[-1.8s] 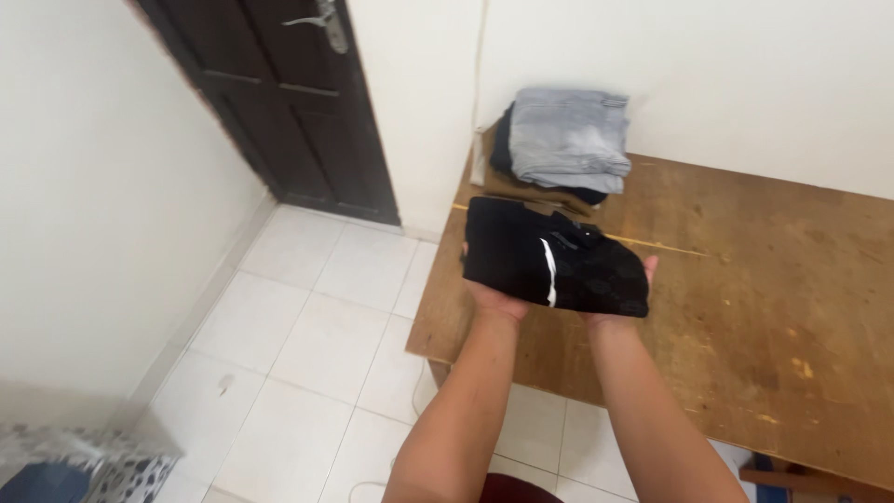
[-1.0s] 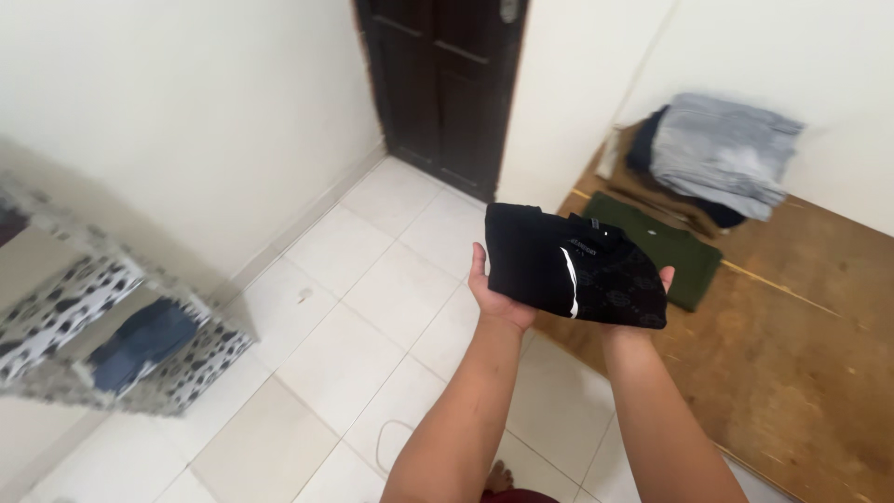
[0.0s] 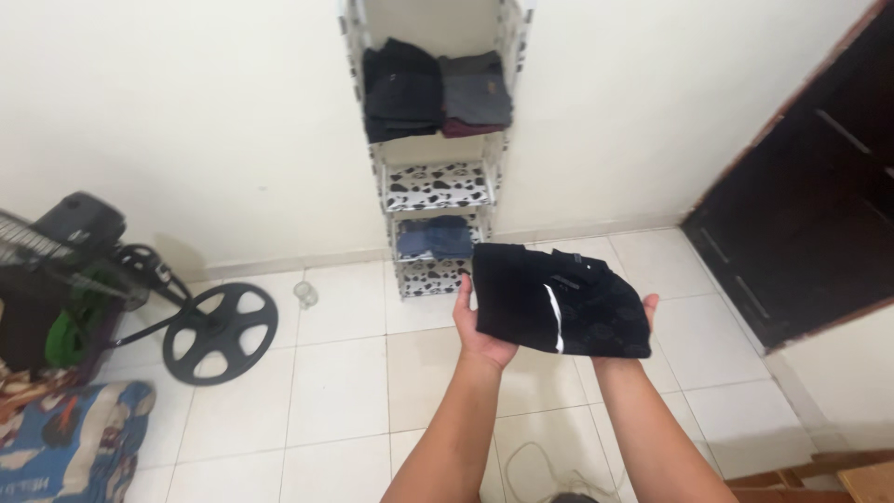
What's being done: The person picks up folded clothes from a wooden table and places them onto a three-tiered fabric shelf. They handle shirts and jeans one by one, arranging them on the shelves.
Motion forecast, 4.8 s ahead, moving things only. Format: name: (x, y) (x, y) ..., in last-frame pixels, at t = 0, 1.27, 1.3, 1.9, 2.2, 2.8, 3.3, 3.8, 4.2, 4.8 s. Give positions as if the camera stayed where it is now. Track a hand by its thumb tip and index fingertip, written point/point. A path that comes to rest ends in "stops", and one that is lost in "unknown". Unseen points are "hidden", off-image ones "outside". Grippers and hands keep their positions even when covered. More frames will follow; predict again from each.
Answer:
black folded shirt with white stripe: (559, 303) (451, 146) (451, 141) (397, 67) (395, 77) stops
left hand: (465, 274)/(508, 261) (388, 135)/(411, 136) (390, 133)/(410, 136) (398, 99)/(400, 107) (391, 92)/(386, 102) (400, 80)/(385, 64) (404, 101)/(381, 77) (404, 106)/(390, 83) (422, 114)/(407, 90) (483, 169)/(477, 148)
right hand: (658, 295)/(596, 264) (491, 144)/(485, 157) (491, 138)/(485, 151) (418, 34)/(419, 21) (395, 35)/(404, 29) (405, 79)/(405, 60) (402, 87)/(405, 65) (417, 109)/(417, 86) (455, 99)/(459, 88) (540, 140)/(549, 135)

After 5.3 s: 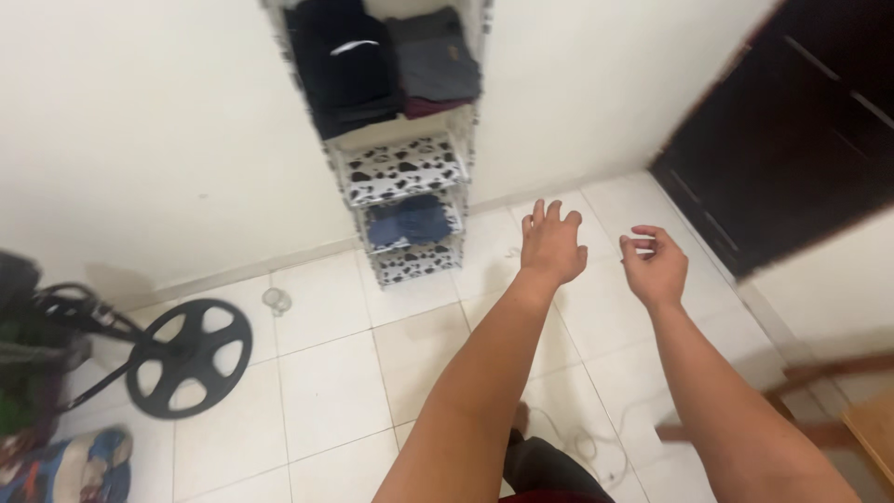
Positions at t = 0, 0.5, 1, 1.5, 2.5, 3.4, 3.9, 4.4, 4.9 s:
left hand: (581, 251)/(576, 220) (738, 327)/(710, 299) outside outside outside outside outside outside (843, 378)/outside
right hand: (624, 241)/(634, 232) (736, 332)/(754, 329) outside outside outside outside outside outside outside

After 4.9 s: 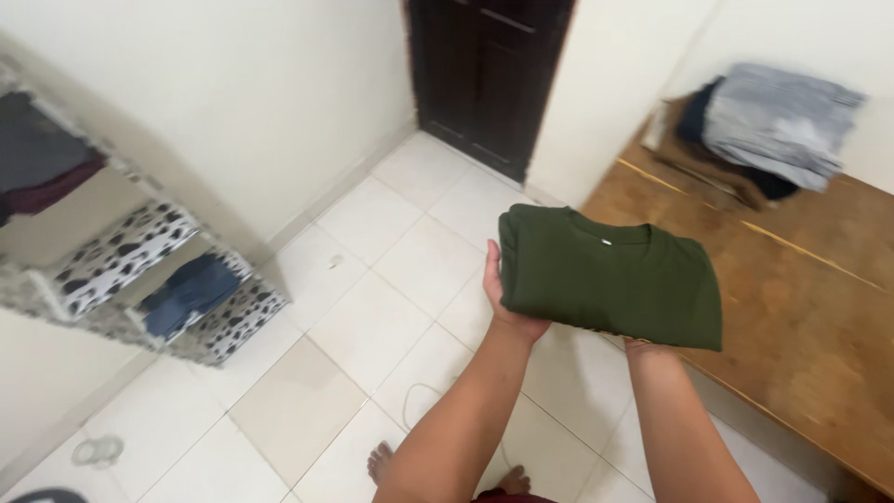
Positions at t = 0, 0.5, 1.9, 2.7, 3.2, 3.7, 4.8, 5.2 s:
olive green folded T-shirt: (610, 278) (417, 255) (13, 191) (15, 120) stops
left hand: (490, 239)/(545, 220) (306, 233)/(357, 207) outside/(41, 242) (74, 138)/(115, 160) (43, 138)/(10, 114) (71, 150)/(31, 136) (100, 183)/(82, 163) (232, 212)/(221, 195)
right hand: (666, 251)/(644, 226) (480, 216)/(458, 198) (40, 124)/(48, 125) (17, 107)/(5, 77) (69, 151)/(36, 113) (51, 143)/(32, 109) (131, 189)/(113, 164) (238, 204)/(237, 183)

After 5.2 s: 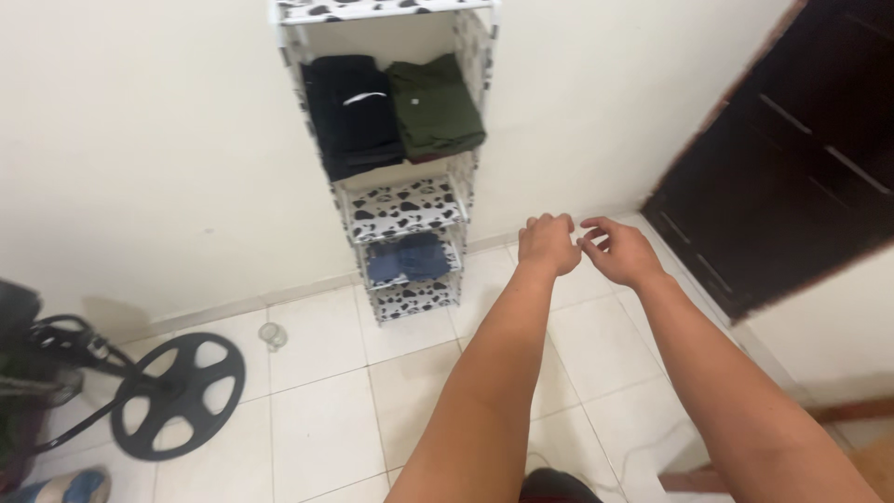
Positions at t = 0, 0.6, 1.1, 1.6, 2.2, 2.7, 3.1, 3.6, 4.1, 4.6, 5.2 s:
light grey folded jeans: hidden outside outside outside outside outside outside outside outside outside (860, 394)
left hand: (575, 250)/(568, 231) (779, 369)/(777, 343) outside outside outside outside outside outside outside outside (778, 362)/(822, 336)
right hand: (583, 246)/(585, 227) (782, 383)/(787, 368) outside outside outside outside outside outside outside outside outside

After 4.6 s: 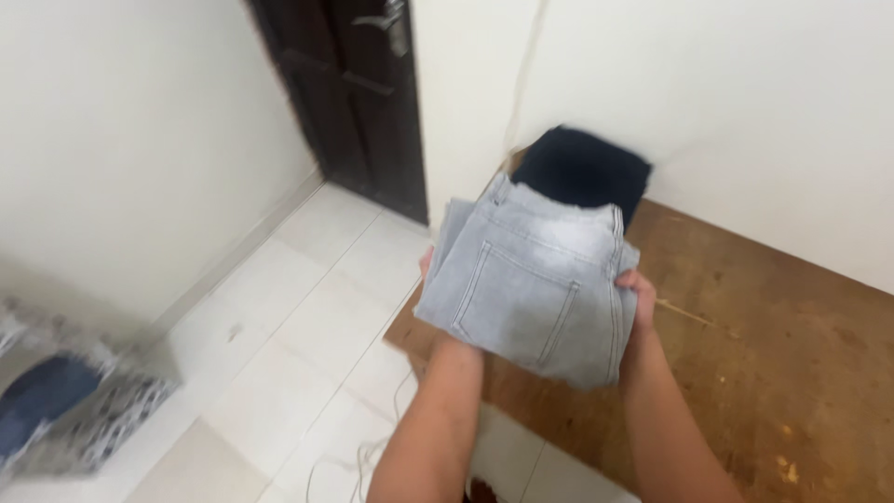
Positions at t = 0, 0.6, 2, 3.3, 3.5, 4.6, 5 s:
light grey folded jeans: (531, 284) (297, 329) outside outside outside outside outside
left hand: (443, 241)/(489, 218) (136, 383)/(174, 327) outside outside outside outside outside
right hand: (620, 275)/(589, 251) (400, 228)/(348, 258) outside outside outside outside outside

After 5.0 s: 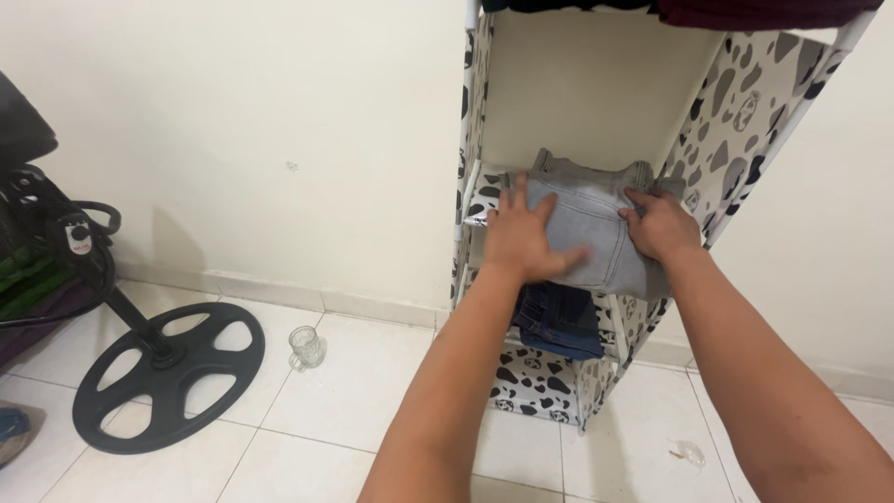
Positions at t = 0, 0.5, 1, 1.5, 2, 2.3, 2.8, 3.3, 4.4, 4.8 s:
light grey folded jeans: (590, 226) (584, 219) (590, 201) (577, 195) stops
left hand: (570, 254)/(547, 202) (546, 248)/(571, 218) (559, 234)/(569, 206) (542, 211)/(562, 201) (568, 233)/(560, 196) (591, 205)/(561, 194) (589, 218)/(566, 204) (637, 202)/(619, 173) unknown
right hand: (625, 210)/(629, 189) (618, 191)/(632, 183) (615, 247)/(611, 208) (612, 243)/(596, 203) (582, 244)/(600, 203) (606, 211)/(598, 198) (598, 228)/(602, 202) (667, 185)/(669, 170) unknown

